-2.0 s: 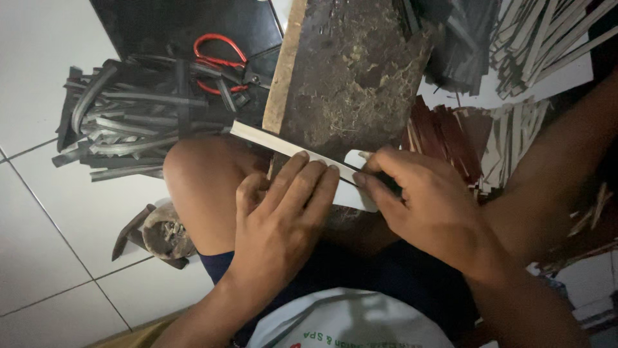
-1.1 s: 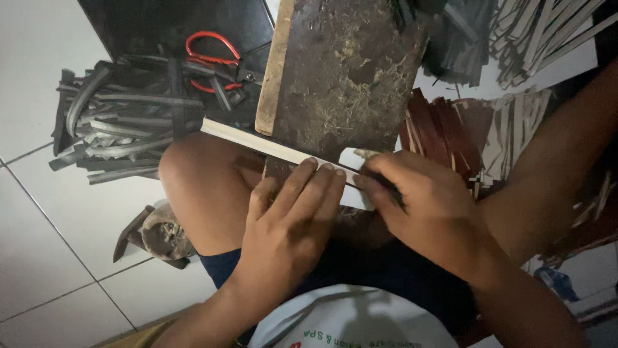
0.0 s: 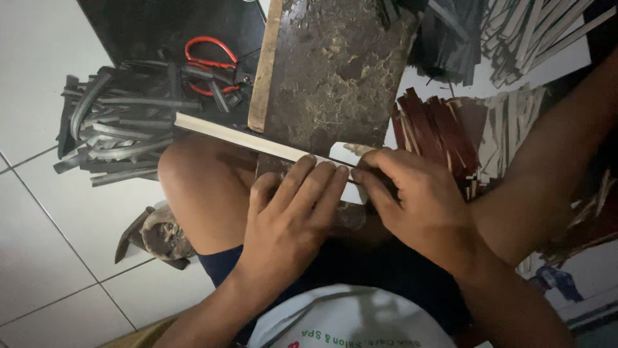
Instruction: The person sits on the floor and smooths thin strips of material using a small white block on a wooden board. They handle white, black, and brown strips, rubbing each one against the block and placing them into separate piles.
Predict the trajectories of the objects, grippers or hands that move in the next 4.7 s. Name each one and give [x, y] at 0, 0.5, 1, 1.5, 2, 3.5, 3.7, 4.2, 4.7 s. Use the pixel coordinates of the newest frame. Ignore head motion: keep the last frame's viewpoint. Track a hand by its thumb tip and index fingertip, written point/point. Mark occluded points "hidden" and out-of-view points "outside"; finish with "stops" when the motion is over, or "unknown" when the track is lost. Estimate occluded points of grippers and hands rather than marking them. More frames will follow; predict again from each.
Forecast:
long cream strip: [275, 149] [275, 150] [276, 151] [273, 147] [311, 179] [427, 138] outside hidden hidden
dark wooden work board: [333, 68] [333, 68] [333, 68] [333, 68] [333, 68] [333, 68] [333, 68] [338, 41] [369, 40]
left hand: [326, 205]/[339, 168] [335, 211]/[355, 175] [340, 212]/[361, 176] [339, 208]/[354, 177] [372, 241]/[375, 237] [321, 114]/[301, 48] [260, 117]/[232, 63] [280, 143]/[256, 92] [323, 155]/[290, 109]
right hand: [361, 178]/[364, 164] [377, 181]/[378, 172] [383, 179]/[379, 176] [370, 176]/[373, 176] [384, 245]/[381, 243] [455, 215]/[448, 213] [545, 112]/[525, 114] [383, 165]/[386, 142] [425, 157]/[426, 133]

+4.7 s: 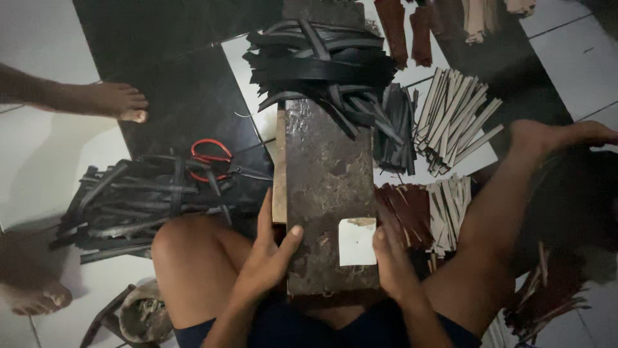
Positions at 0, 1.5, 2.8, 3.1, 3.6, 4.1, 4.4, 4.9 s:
left hand: [298, 228]/[272, 191] [235, 246]/[231, 239] [189, 249]/[191, 234] [132, 294]/[138, 269] [195, 234]/[201, 220] [218, 232]/[224, 223] [213, 240]/[219, 231] [215, 236]/[219, 231]
right hand: [384, 231]/[384, 211] [561, 163]/[570, 157] [451, 201]/[465, 197] [446, 200]/[460, 197] [444, 203]/[453, 199] [443, 202]/[455, 200] [447, 203]/[457, 199] [457, 200]/[463, 195]

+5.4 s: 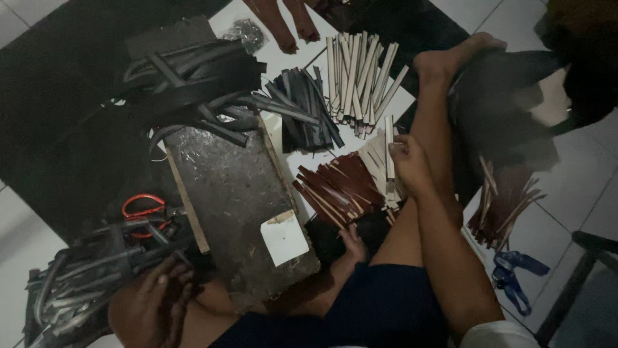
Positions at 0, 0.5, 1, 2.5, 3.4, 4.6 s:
short cream strip: [389, 146] [390, 136] [397, 85] [335, 85] [384, 121] hidden
pile of long cream strips: [360, 82] [360, 82] [360, 82] [372, 69] [381, 71] [381, 71]
left hand: [172, 283]/[163, 261] [170, 283]/[170, 261] [169, 262]/[170, 250] [167, 270]/[179, 258] [161, 271]/[177, 261] [175, 274]/[185, 255]
right hand: [389, 147]/[394, 139] [393, 137]/[399, 128] [383, 83]/[376, 87] [334, 85]/[339, 85] [386, 126]/[388, 118] [385, 156]/[393, 150]

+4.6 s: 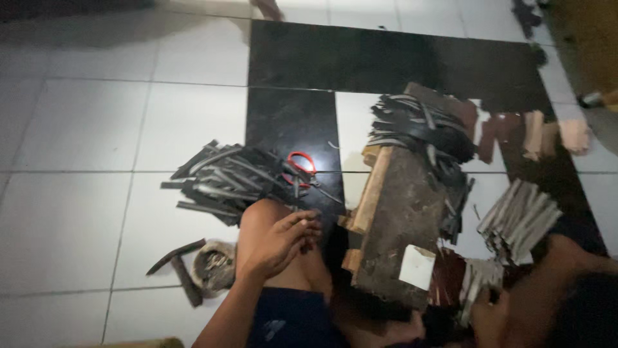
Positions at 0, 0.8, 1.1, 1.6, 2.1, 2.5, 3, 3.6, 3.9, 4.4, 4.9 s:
long black strip: hidden hidden [424, 138] [417, 173] [405, 229] [406, 232] [402, 243] [412, 254] stops
left hand: [305, 222]/[316, 217] [301, 215]/[313, 210] [302, 214]/[313, 210] [307, 217]/[316, 212] [375, 226]/[374, 200] [385, 235]/[390, 217] [381, 238]/[387, 219] [373, 235]/[385, 218] [368, 236]/[383, 214] [353, 226]/[362, 213] [354, 225]/[365, 210]
right hand: [485, 280]/[492, 282] [425, 145]/[431, 129] [426, 148]/[436, 136] [433, 199]/[431, 196] [422, 245]/[425, 241] [420, 251]/[425, 241] [413, 279]/[422, 260] [425, 298]/[448, 283] outside [579, 260]/[585, 267] [604, 221]/[614, 229]

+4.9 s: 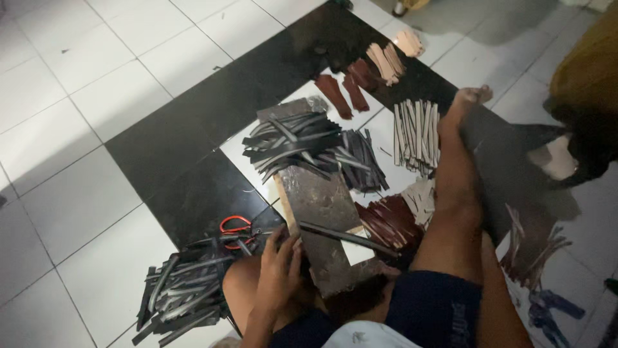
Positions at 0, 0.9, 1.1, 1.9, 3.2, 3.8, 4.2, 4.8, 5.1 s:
left hand: [297, 252]/[295, 234] [263, 250]/[262, 241] [259, 250]/[261, 240] [257, 250]/[261, 241] [262, 250]/[263, 239] [258, 254]/[258, 242] stops
right hand: [453, 103]/[464, 103] [478, 256]/[484, 249] [528, 321]/[530, 304] outside [461, 279]/[470, 266] [446, 279]/[470, 264] [441, 283]/[470, 265] [436, 283]/[466, 270] [442, 283]/[466, 269]

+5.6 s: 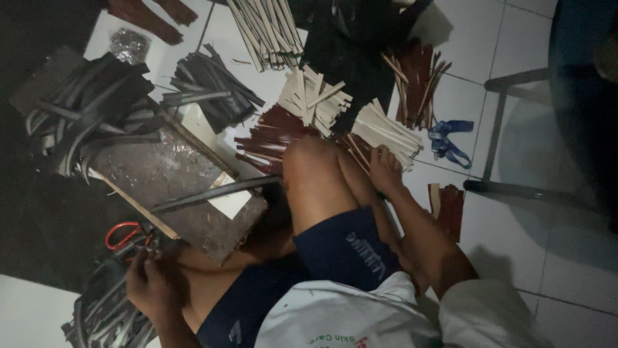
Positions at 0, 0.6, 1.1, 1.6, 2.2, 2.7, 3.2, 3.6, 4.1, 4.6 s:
long black strip: [216, 192] [216, 192] [216, 192] [216, 192] [204, 197] [201, 205] [194, 196] [217, 201] stops
left hand: [146, 261]/[141, 252] [146, 261]/[141, 253] [151, 265]/[145, 256] [162, 253]/[150, 243] [185, 203]/[168, 189] [195, 214]/[180, 205] [139, 213]/[134, 206] [165, 226]/[161, 218] [111, 306]/[104, 305] [165, 248]/[154, 242]
right hand: [372, 161]/[372, 145] [371, 163]/[371, 146] [373, 170]/[379, 152] [372, 181]/[385, 154] [232, 182]/[221, 166] [218, 197]/[208, 189] [243, 175]/[247, 166] [264, 168]/[265, 162] [303, 150]/[308, 135] [309, 151]/[314, 135]

